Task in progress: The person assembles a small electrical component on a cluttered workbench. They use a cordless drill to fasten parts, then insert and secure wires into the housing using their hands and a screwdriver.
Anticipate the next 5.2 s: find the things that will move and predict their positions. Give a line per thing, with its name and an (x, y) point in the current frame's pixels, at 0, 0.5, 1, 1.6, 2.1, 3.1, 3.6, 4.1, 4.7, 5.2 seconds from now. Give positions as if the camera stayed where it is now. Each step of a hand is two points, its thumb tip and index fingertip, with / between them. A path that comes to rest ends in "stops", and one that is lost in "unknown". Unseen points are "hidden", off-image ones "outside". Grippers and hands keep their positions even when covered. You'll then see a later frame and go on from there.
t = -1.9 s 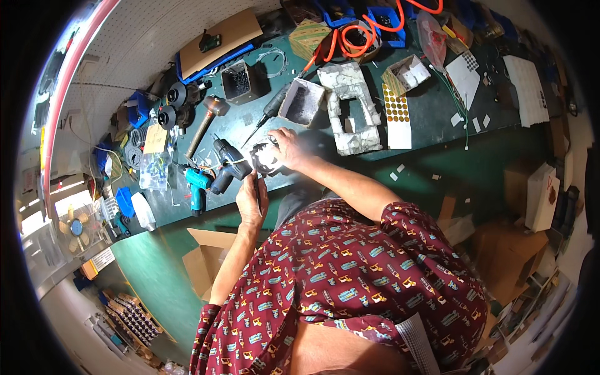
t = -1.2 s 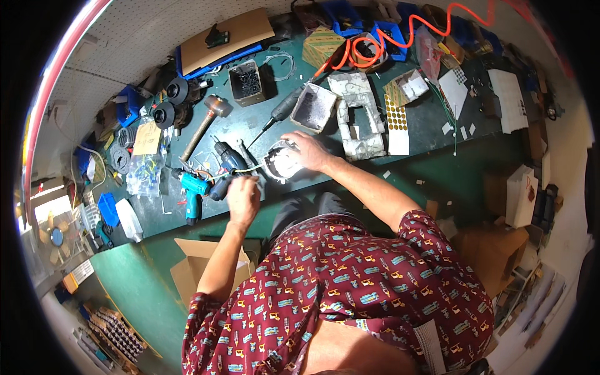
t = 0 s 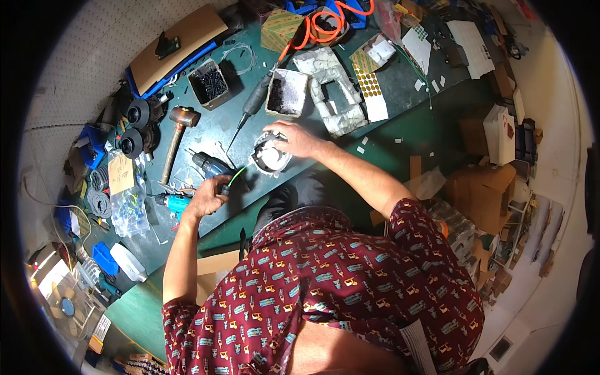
round silver metal housing: (271, 154) (271, 157) (268, 158) (267, 160) (267, 159) (266, 163) (267, 168) (267, 165) (269, 162) (259, 165)
steel open-end wrench: (227, 157) (227, 157) (227, 157) (227, 157) (227, 157) (227, 157) (227, 157) (227, 157) (202, 166) (178, 177)
green-yellow wire with metal fitting: (236, 176) (236, 180) (243, 176) (244, 175) (243, 174) (245, 201) (255, 209) (255, 192) (241, 186) (232, 184)
left hand: (226, 200)/(232, 183) (227, 193)/(244, 176) (250, 170)/(251, 177) (246, 174)/(242, 175) (250, 171)/(248, 177) (251, 180)/(257, 188) (253, 185)/(260, 190) (258, 185)/(253, 191) (229, 156)/(224, 150) (158, 172)/(153, 164)
right hand: (275, 144)/(266, 131) (273, 146)/(264, 132) (271, 148)/(260, 135) (271, 149)/(260, 135) (269, 149)/(259, 135) (265, 154)/(250, 146) (262, 158)/(245, 152) (264, 156)/(247, 149) (269, 154)/(256, 142) (261, 155)/(252, 143)

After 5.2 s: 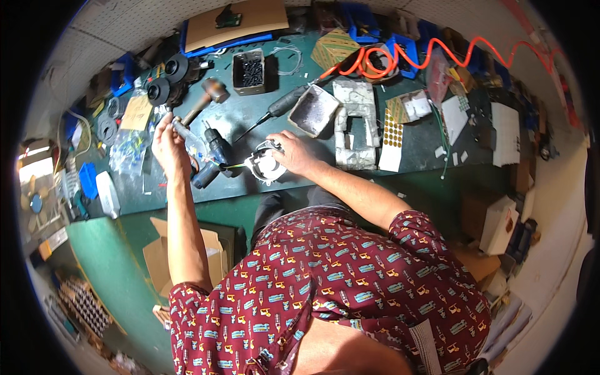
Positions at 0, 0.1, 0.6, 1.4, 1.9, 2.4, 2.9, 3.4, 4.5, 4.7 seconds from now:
round silver metal housing: (267, 162) (263, 164) (253, 165) (247, 166) (243, 168) stops
steel open-end wrench: (190, 137) (161, 152) (207, 201) (235, 201) (209, 193) (208, 170) (207, 196) (207, 177) (234, 211) (217, 208)
green-yellow wire with metal fitting: (235, 167) (232, 168) (224, 170) (218, 168) (215, 171) (212, 171) (210, 171) hidden (207, 185) (215, 178)
left hand: (175, 125)/(174, 115) (171, 149)/(171, 137) (217, 189)/(223, 184) (237, 189)/(233, 180) (219, 182)/(219, 178) (218, 170)/(219, 170) (218, 184)/(217, 179) (223, 178)/(221, 175) (235, 196)/(231, 187) (224, 193)/(222, 185)
right hand: (273, 153)/(269, 139) (268, 155)/(264, 140) (258, 153)/(254, 139) (251, 155)/(249, 140) stops

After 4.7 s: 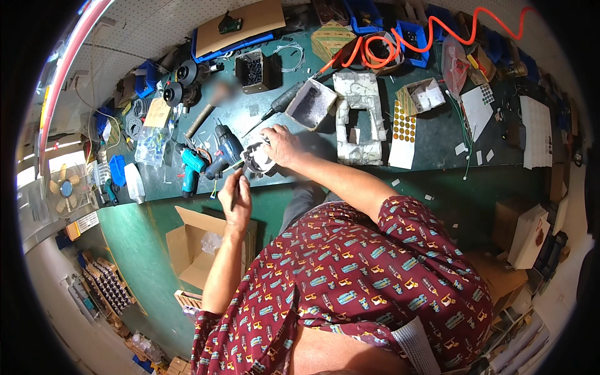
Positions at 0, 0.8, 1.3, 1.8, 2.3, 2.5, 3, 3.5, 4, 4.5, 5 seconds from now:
steel open-end wrench: (236, 187) (255, 193) (229, 181) (226, 163) (228, 185) (226, 165) (222, 159) (235, 188) (222, 151) (240, 191) (221, 148)
left hand: (243, 178)/(242, 171) (255, 181)/(252, 174) (238, 171)/(238, 167) (238, 162)/(238, 163) (239, 175)/(240, 171) (236, 163)/(238, 163) (240, 158)/(240, 161) (244, 178)/(243, 173) (237, 156)/(236, 159) (247, 181)/(245, 174) (237, 152)/(239, 155)

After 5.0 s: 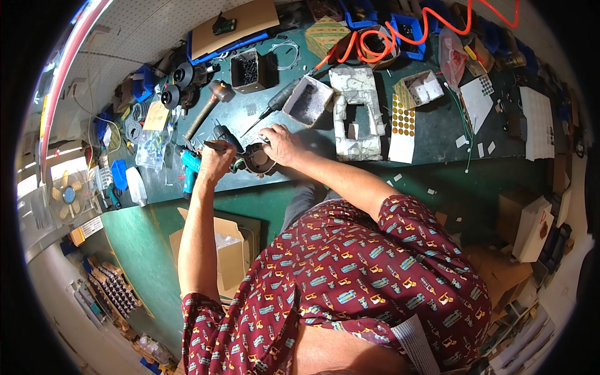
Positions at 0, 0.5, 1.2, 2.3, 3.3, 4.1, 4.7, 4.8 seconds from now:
round silver metal housing: (260, 157) (273, 159) (277, 157) stops
steel open-end wrench: (217, 146) (224, 189) (214, 144) stops
green-yellow wire with metal fitting: hidden hidden (259, 177) (258, 179) (256, 198) (257, 175) (231, 194) (230, 195)
left hand: (233, 149)/(236, 152) (226, 178)/(222, 169) (248, 192)/(249, 184) (262, 168)/(266, 176) (265, 171)/(267, 178) (266, 171)/(263, 175) (267, 170)/(266, 172) (266, 170)/(266, 170)
right hand: (264, 147)/(262, 133) (275, 149)/(268, 136) (279, 146)/(270, 136) stops

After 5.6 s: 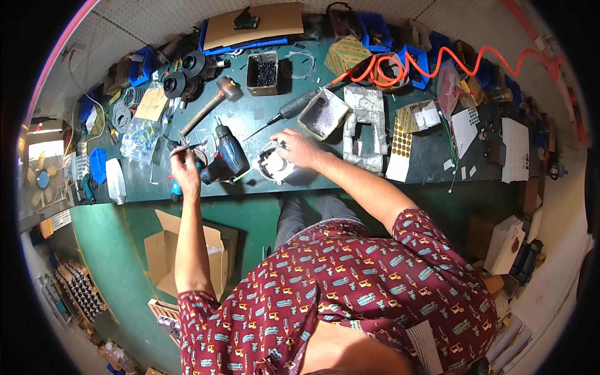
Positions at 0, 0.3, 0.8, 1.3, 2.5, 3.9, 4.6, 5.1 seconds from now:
round silver metal housing: (276, 162) (273, 164) (275, 166) (274, 166) (274, 166) (260, 161) (260, 161) (271, 145)
steel open-end wrench: (189, 147) (183, 187) (249, 197) (251, 191) (185, 150) (221, 152) stops
green-yellow wire with metal fitting: (242, 174) (235, 176) (233, 177) (216, 182) (238, 172) (258, 178) (270, 165) (255, 187)
left hand: (189, 149)/(186, 150) (180, 175)/(183, 167) (253, 187)/(251, 183) (254, 182)/(253, 177) (205, 159)/(202, 150) (264, 164)/(262, 162) (282, 140)/(278, 143) (265, 153)/(263, 156)
right hand: (280, 151)/(274, 140) (274, 150)/(268, 138) (269, 151)/(264, 139) (269, 150)/(263, 137) (278, 150)/(276, 130) (256, 187)/(256, 192) (263, 185)/(269, 190) (268, 118)/(275, 107)

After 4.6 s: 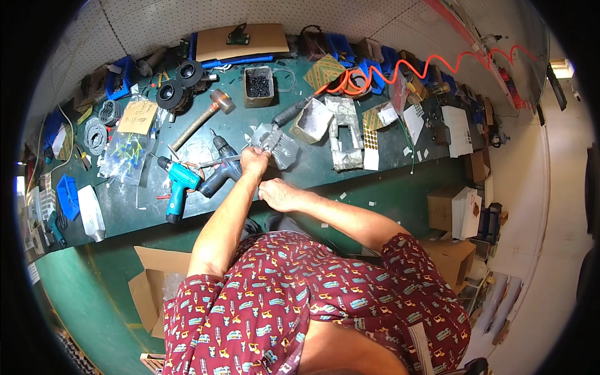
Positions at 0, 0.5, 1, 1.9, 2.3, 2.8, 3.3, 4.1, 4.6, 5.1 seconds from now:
round silver metal housing: (277, 147) (269, 150) (281, 147) (286, 155) stops
green-yellow wire with metal fitting: (260, 176) (248, 200) (246, 186) (255, 208) (274, 194) (269, 198) (269, 208) (262, 216) (275, 212) (270, 214)
left hand: (265, 153)/(262, 156) (253, 166)/(251, 169) (251, 180)/(249, 175) (263, 170)/(262, 168) (271, 169)/(270, 164) (268, 168)/(266, 160) (270, 168)/(266, 157) (270, 171)/(268, 165) (269, 171)/(264, 165) (266, 174)/(261, 166)
right hand: (261, 194)/(265, 198) (251, 133)/(253, 123) (283, 158)/(279, 134) (277, 151)/(277, 144) (280, 151)/(281, 145) (282, 147)/(285, 138) (280, 151)/(286, 147) (281, 153)/(285, 147) (277, 152)/(283, 145) (273, 156)/(281, 148)

